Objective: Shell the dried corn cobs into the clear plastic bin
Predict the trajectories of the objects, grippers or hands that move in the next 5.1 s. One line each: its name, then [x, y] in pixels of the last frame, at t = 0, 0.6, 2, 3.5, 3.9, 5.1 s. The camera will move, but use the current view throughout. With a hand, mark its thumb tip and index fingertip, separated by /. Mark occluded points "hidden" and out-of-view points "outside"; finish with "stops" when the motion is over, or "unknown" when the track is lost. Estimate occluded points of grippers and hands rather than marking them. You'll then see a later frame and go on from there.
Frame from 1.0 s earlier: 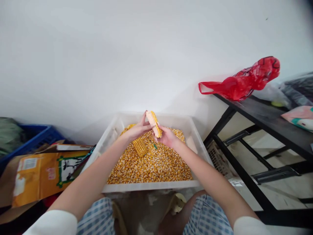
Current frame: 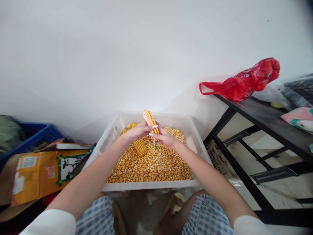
partly shelled corn cob: [151, 124] [151, 125] [149, 125] [148, 127] [148, 128] [143, 133]
left hand: [156, 128]/[160, 123] [152, 123]/[158, 119] [148, 116]/[154, 119] [148, 118]/[153, 121] [150, 119]/[153, 121] [137, 118]/[139, 122]
right hand: [152, 136]/[149, 128] [151, 134]/[150, 129] [154, 136]/[150, 131] [148, 137]/[146, 132] [153, 130]/[149, 130] [147, 134]/[147, 137]

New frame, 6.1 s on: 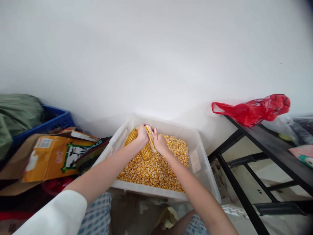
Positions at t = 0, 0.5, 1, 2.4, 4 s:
partly shelled corn cob: [151, 138] [155, 141] [156, 143] [151, 134] [147, 130]
left hand: [147, 124]/[149, 125] [151, 125]/[154, 127] [154, 124]/[159, 128] [147, 121]/[150, 125] [137, 116]/[142, 120]
right hand: [154, 131]/[150, 138] [158, 130]/[153, 138] [162, 128]/[154, 135] [156, 131]/[153, 131] [150, 135]/[152, 132]

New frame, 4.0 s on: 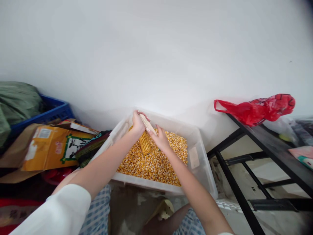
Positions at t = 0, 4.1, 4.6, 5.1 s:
right hand: [151, 130]/[153, 127] [171, 165]/[169, 166] [169, 160]/[168, 161] [159, 150]/[158, 148]

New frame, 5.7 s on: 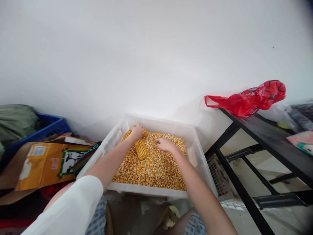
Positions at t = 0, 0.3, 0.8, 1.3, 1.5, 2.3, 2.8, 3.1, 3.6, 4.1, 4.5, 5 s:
yellow dried corn cob: [143, 133] [143, 128] [143, 139] [141, 140] [140, 140] [139, 138] [141, 140] stops
small green-handled tool: [156, 139] [158, 134] [154, 137] [151, 140] [149, 141] [150, 142] [149, 142] [152, 141] [150, 141] [149, 141] [148, 141] hidden
left hand: [143, 137]/[144, 130] [147, 129]/[142, 122] [146, 129]/[146, 131] unknown
right hand: [159, 145]/[156, 147] [156, 133]/[156, 138] [150, 137]/[149, 138] [148, 140]/[146, 140] [147, 141]/[145, 140] [147, 142]/[145, 142] [147, 141]/[145, 141] [150, 140]/[149, 140] [150, 141]/[151, 142] [149, 142]/[150, 143] [148, 141]/[150, 142] [147, 146]/[147, 145]

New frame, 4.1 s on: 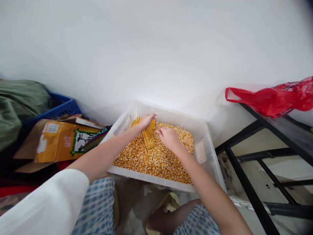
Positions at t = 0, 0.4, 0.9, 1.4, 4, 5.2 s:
right hand: [158, 131]/[159, 133] [158, 131]/[159, 132] [157, 135]/[156, 134] [157, 138]/[156, 138] [158, 133]/[160, 136] [158, 133]/[159, 136]

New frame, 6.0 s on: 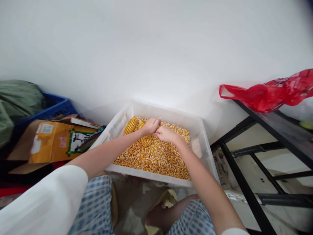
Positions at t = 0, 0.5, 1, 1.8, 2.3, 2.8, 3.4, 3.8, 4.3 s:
yellow dried corn cob: [154, 129] [146, 125] [144, 125] [144, 124] [146, 124] [152, 127] [155, 128] [156, 128] [148, 126]
left hand: [160, 119]/[161, 127] [146, 110]/[153, 117] [143, 110]/[152, 115] [142, 110]/[152, 115] [144, 110]/[153, 116] [154, 114]/[157, 124] [159, 118]/[160, 126] [160, 120]/[161, 127] [148, 111]/[153, 119]
right hand: [154, 134]/[156, 138] [153, 131]/[154, 133] [151, 131]/[152, 132] [151, 131]/[152, 132] [151, 133]/[151, 133] [153, 132]/[156, 136] [155, 133]/[161, 137] [156, 133]/[157, 137] [155, 131]/[155, 131]

